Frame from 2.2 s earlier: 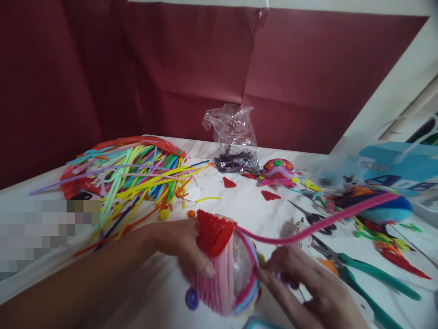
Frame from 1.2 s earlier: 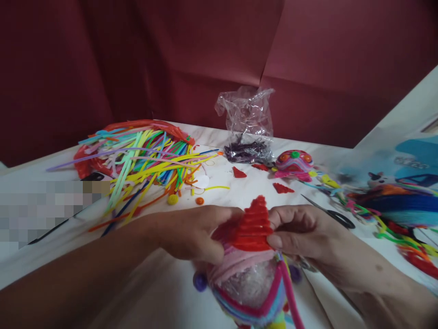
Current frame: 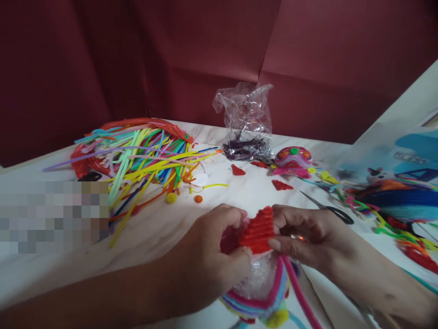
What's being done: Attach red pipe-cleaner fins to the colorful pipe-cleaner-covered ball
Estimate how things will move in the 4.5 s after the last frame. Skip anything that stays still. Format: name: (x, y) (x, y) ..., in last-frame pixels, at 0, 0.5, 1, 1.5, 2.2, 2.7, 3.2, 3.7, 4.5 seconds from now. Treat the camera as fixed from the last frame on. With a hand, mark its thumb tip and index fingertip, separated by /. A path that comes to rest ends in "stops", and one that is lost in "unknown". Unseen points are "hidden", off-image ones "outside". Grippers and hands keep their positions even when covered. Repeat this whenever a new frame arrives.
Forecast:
colorful pipe-cleaner-covered ball: (252, 278) (254, 275) (251, 275) (257, 273) (261, 276) (261, 281) (260, 280) (259, 276) (261, 274)
left hand: (249, 254)/(250, 250) (251, 258)/(255, 241) (254, 239)/(251, 236) (252, 241)/(241, 249) (245, 237)/(241, 243) (243, 249)/(242, 250) (243, 246)/(243, 247) (246, 241)/(241, 243) (251, 236)/(243, 241)
right hand: (264, 236)/(268, 242) (264, 233)/(268, 239) (267, 231)/(271, 241) (266, 230)/(267, 236) (274, 241)/(277, 248) (274, 243)/(278, 245) (274, 239)/(277, 243) (275, 239)/(280, 247) (279, 238)/(284, 246)

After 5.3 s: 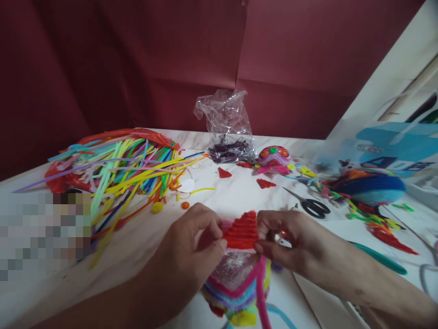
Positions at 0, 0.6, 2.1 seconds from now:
left hand: (220, 241)/(218, 249) (222, 240)/(225, 243) (227, 236)/(229, 236)
right hand: (255, 243)/(260, 254) (255, 241)/(257, 248) (258, 252)/(255, 253)

